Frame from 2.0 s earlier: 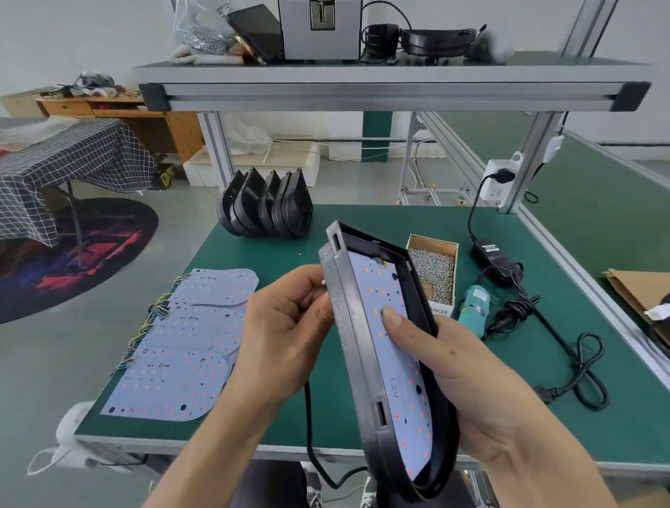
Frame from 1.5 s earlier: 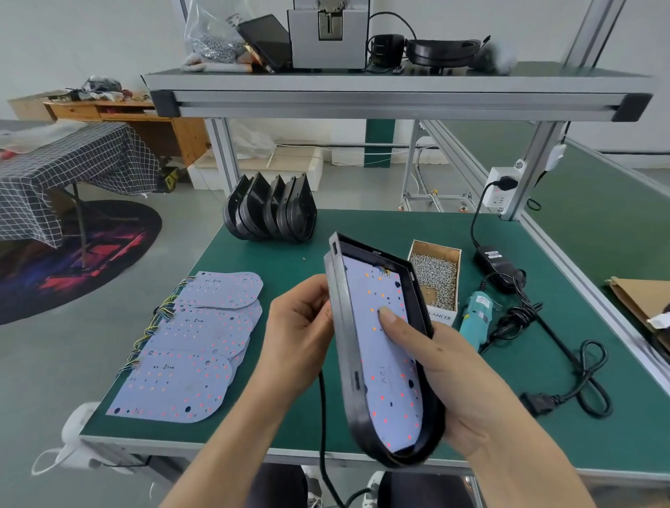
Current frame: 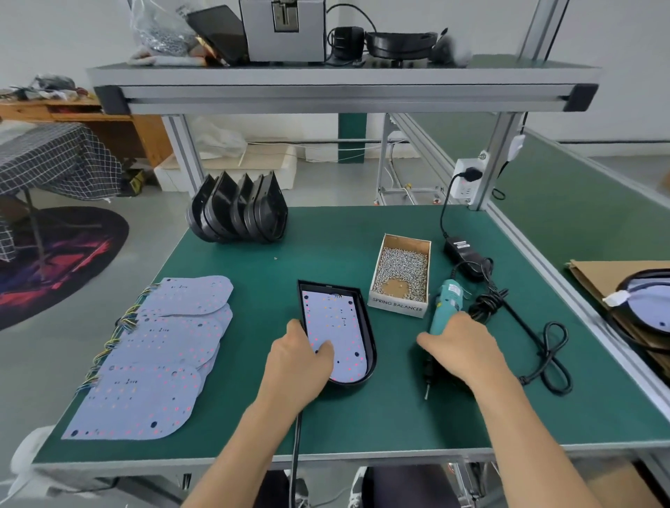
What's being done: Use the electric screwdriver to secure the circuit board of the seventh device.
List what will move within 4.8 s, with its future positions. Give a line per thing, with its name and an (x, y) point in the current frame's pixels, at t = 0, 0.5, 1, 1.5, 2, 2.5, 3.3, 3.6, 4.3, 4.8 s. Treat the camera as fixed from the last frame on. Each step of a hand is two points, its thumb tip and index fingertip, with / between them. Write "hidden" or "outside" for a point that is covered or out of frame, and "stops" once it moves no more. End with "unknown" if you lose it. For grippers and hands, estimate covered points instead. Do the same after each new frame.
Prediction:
teal corded electric screwdriver: (443, 324) (467, 309) (466, 324) (457, 324) (456, 324) (471, 315) (457, 295) (458, 299) (452, 299) (459, 310)
small silver screw: hidden hidden hidden hidden hidden hidden (351, 331) (357, 333) (354, 338) (364, 344)
left hand: (323, 340)/(308, 345) (323, 319)/(317, 336) (378, 277)/(379, 281) (387, 281)/(388, 286) (395, 274)/(394, 278) (359, 309)/(362, 317) (342, 321)/(351, 336) (348, 330)/(353, 336) (346, 338)/(348, 336) (356, 345)/(355, 346)
right hand: (420, 338)/(450, 337) (440, 308)/(431, 288) (456, 301)/(439, 301) (460, 299)/(434, 306) (457, 298)/(434, 308) (480, 286)/(459, 294) (454, 261)/(443, 266) (454, 267)/(443, 271) (474, 279)/(433, 262) (466, 278)/(449, 273)

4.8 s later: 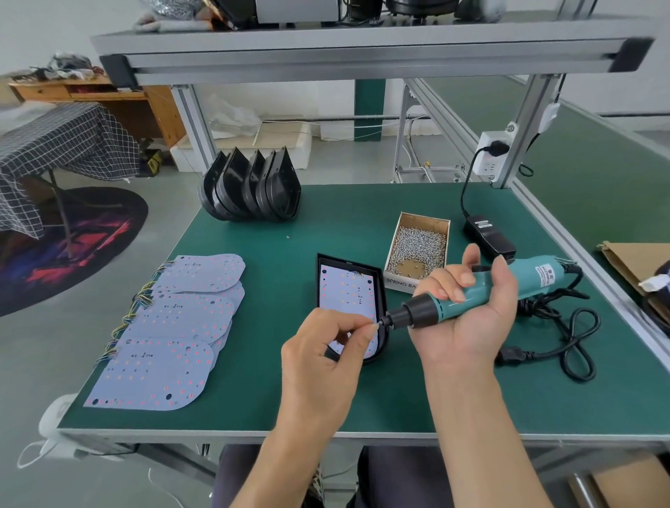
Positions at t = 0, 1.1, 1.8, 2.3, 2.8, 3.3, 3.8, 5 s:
teal corded electric screwdriver: (479, 291) (462, 275) (444, 268) (441, 268) (436, 267) (431, 267) (429, 268) (480, 318)
small silver screw: (376, 325) (357, 332) (350, 338) (350, 338) (350, 337) (350, 338) (349, 340) hidden
left hand: (367, 325)/(367, 326) (334, 321)/(318, 335) (331, 326)/(314, 340) (331, 327)/(313, 340) (331, 326)/(313, 341) (330, 328)/(311, 341) (329, 328)/(310, 343) (407, 257)/(412, 259)
right hand: (488, 257)/(470, 252) (437, 252)/(434, 262) (411, 252)/(411, 260) (406, 253)/(408, 262) (401, 252)/(403, 258) (392, 255)/(395, 262) (390, 257)/(393, 265) (486, 287)/(470, 291)

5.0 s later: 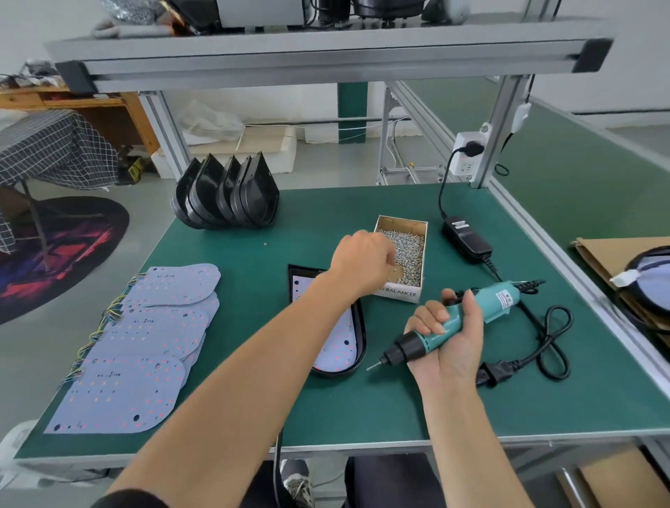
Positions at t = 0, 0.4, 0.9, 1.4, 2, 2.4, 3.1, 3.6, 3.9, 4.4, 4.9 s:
teal corded electric screwdriver: (455, 320) (455, 320) (456, 320) (452, 300) (437, 292) (440, 292) (426, 292) (419, 263) (399, 241) (391, 227) (387, 227)
small silver screw: hidden hidden hidden hidden (323, 343) (328, 342) (322, 337) (318, 302) (308, 287) (303, 283) (300, 284)
left hand: (384, 261)/(390, 263) (383, 268)/(389, 272) (391, 255)/(391, 259) (324, 332)/(326, 344) (313, 342)/(323, 354) (319, 340)/(323, 355) (312, 341)/(314, 348) (284, 310)/(268, 297) (311, 302)/(290, 312) (305, 306)/(290, 312) (305, 305)/(291, 310)
right hand: (461, 289)/(445, 294) (456, 289)/(442, 295) (457, 290)/(444, 296) (462, 264)/(451, 271) (444, 255)/(433, 262) (443, 257)/(433, 265) (429, 256)/(420, 269) (413, 233)/(407, 244) (383, 217)/(381, 229) (368, 207)/(367, 220) (361, 208)/(361, 220)

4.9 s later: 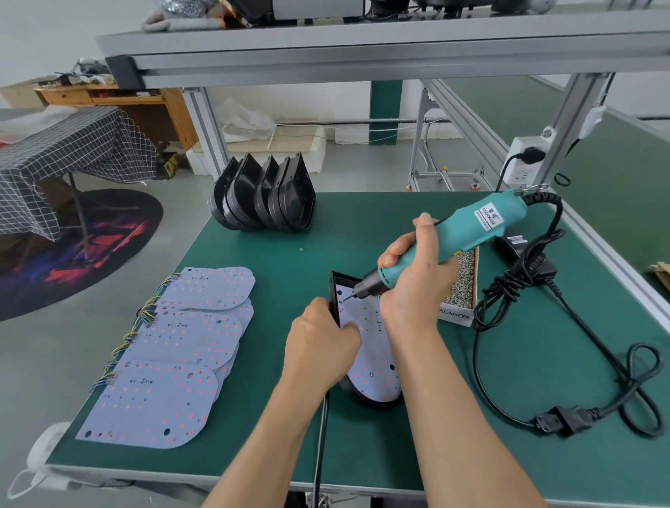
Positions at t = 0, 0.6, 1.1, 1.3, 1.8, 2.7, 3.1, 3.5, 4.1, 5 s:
black casing with white circuit board and cable: (367, 338) (367, 339) (368, 339) (368, 340) (366, 341) (397, 348) stops
teal corded electric screwdriver: (445, 242) (437, 236) (434, 234) (433, 234) (434, 236) (514, 316) (511, 317) (511, 317) (507, 317) (521, 301)
left hand: (346, 322)/(331, 326) (343, 322)/(329, 328) (344, 320)/(331, 326) (344, 320)/(331, 327) (342, 325)/(329, 332) (428, 273)/(430, 279) (422, 275)/(425, 278) (428, 270)/(429, 275) (384, 319)/(390, 330) (383, 320)/(396, 326)
right hand: (417, 220)/(415, 233) (406, 213)/(404, 222) (400, 214)/(399, 224) (398, 214)/(397, 224) (400, 215)/(397, 223) (516, 284)/(501, 290) (510, 285)/(497, 292) (509, 286)/(498, 292) (514, 284)/(502, 291) (538, 262)/(524, 270)

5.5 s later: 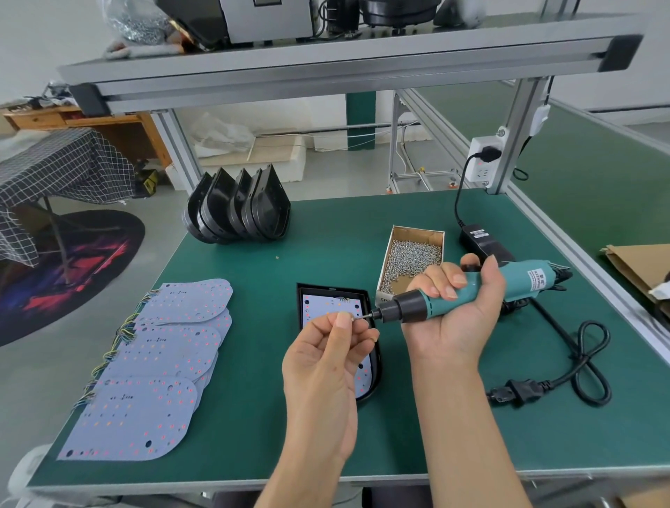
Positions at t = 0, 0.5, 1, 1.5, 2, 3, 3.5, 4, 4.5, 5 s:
teal corded electric screwdriver: (469, 290) (468, 292) (464, 295) (462, 294) (464, 294) (450, 255) (441, 254) (438, 252) (433, 250) (429, 248)
left hand: (343, 318)/(353, 324) (346, 316)/(354, 320) (339, 318)/(352, 320) (340, 322)/(350, 324) (341, 322)/(349, 327) (324, 330)/(300, 337) (325, 329)/(303, 330) (325, 328)/(304, 329) stops
right hand: (482, 257)/(466, 269) (480, 256)/(468, 266) (477, 258)/(465, 267) (476, 257)/(464, 267) (475, 260)/(460, 272) (429, 235)/(423, 247) (420, 235)/(417, 251) (415, 237)/(413, 247) (411, 232)/(409, 242) (405, 232)/(404, 240)

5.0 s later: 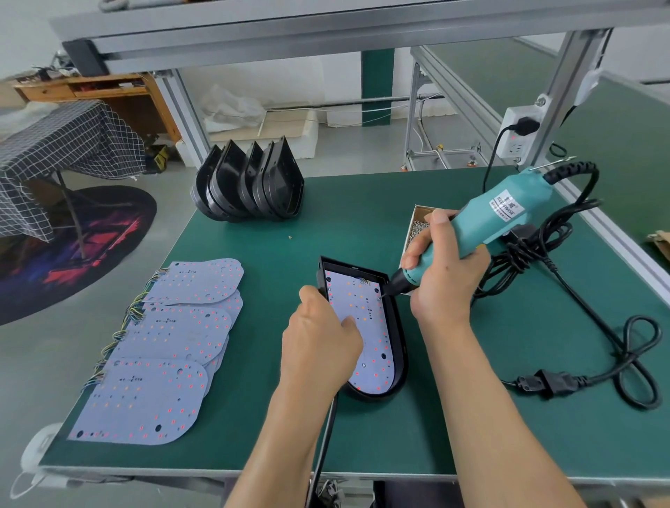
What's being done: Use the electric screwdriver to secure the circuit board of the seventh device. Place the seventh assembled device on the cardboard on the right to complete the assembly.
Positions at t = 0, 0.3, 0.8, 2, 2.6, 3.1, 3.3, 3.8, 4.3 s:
black casing with white circuit board and cable: (362, 327) (362, 327) (362, 328) (356, 334) (353, 334) (333, 312) (303, 275) (167, 206) (340, 387)
teal corded electric screwdriver: (470, 230) (473, 232) (467, 232) (488, 228) (492, 311) (485, 321) stops
left hand: (343, 313)/(323, 312) (344, 311)/(323, 311) (344, 311)/(322, 312) (339, 318)/(316, 317) (338, 318)/(313, 320) (313, 297)/(301, 285) (296, 269)/(273, 254) (148, 205)/(136, 178) (350, 374)/(330, 321)
right hand: (436, 212)/(435, 220) (439, 212)/(438, 221) (435, 215)/(435, 221) (468, 200)/(457, 216) (476, 295)/(503, 314) (463, 297)/(469, 284) (343, 388)/(331, 360) (348, 479)/(343, 467) (391, 316)/(361, 302)

